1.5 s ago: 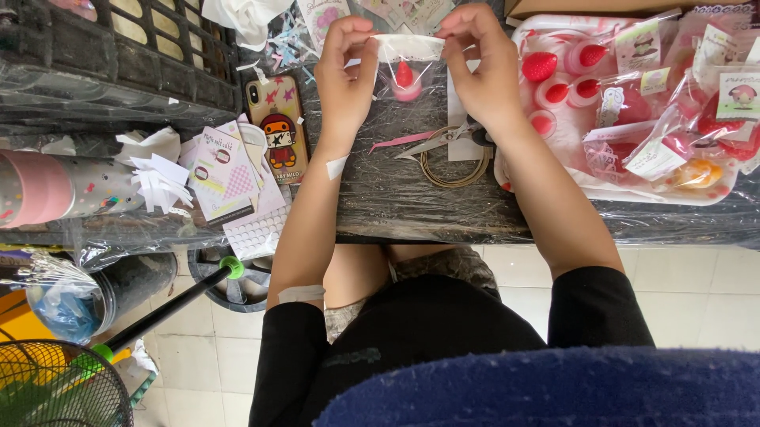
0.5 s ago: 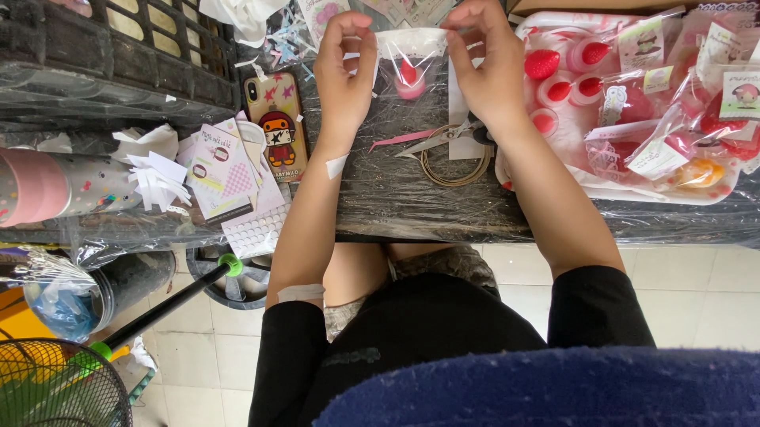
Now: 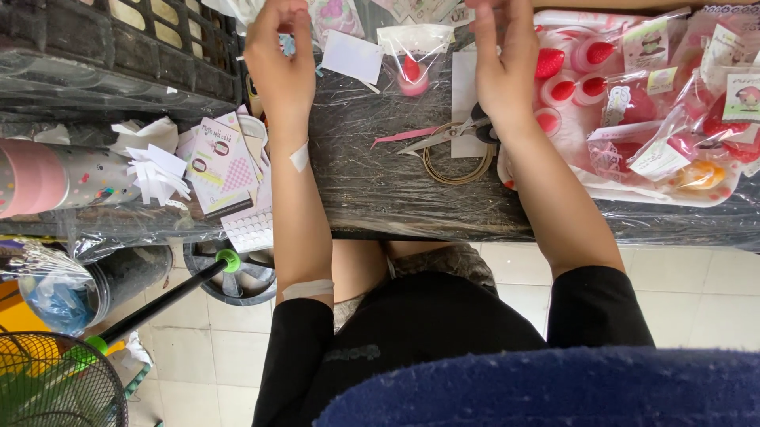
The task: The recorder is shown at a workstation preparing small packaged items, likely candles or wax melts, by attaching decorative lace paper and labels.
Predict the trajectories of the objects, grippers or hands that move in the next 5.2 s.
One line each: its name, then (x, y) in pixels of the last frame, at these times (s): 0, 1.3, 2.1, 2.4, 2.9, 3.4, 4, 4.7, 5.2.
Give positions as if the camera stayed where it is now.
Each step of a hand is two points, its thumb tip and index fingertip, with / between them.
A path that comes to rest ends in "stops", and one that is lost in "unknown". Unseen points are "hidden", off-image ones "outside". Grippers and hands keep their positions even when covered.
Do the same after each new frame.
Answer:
clear bag with pink strawberry candle and lace paper topper: (414, 58) (414, 58) (414, 58) (413, 55) (414, 56) (413, 55) (410, 51) (402, 51) (399, 48)
white rectangular paper card: (351, 57) (305, 13) (319, 17) (338, 25) (295, 48) stops
left hand: (295, 8)/(296, 5) (290, 8)/outside (292, 9)/outside (317, 13)/(318, 7) (364, 23)/(357, 5) (378, 33)/(378, 16) (372, 28)/(370, 11) (426, 64)/(405, 17) (389, 36)/(400, 19)
right hand: (481, 7)/outside (472, 11)/(477, 8) (464, 17)/outside (440, 48)/(451, 12) (438, 48)/(445, 23) (448, 37)/(457, 18) (449, 34)/(456, 20) (427, 55)/(421, 49) (445, 36)/(449, 14)

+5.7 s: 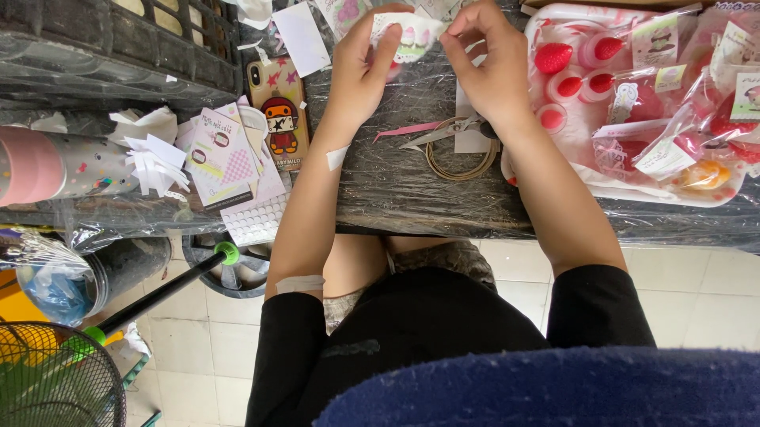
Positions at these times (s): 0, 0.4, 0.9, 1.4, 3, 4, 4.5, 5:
clear bag with pink strawberry candle and lace paper topper: (401, 43) (414, 73) (424, 88) (408, 79) stops
left hand: (400, 30)/(411, 12) (416, 89)/(426, 53) (436, 103)/(421, 47) (400, 58)/(389, 37) (388, 46)/(384, 33) (396, 51)/(399, 23) (398, 46)/(403, 27) (390, 45)/(402, 33)
right hand: (445, 36)/(458, 30) (494, 1)/outside (559, 3)/(558, 2) (525, 20)/(504, 8) unknown

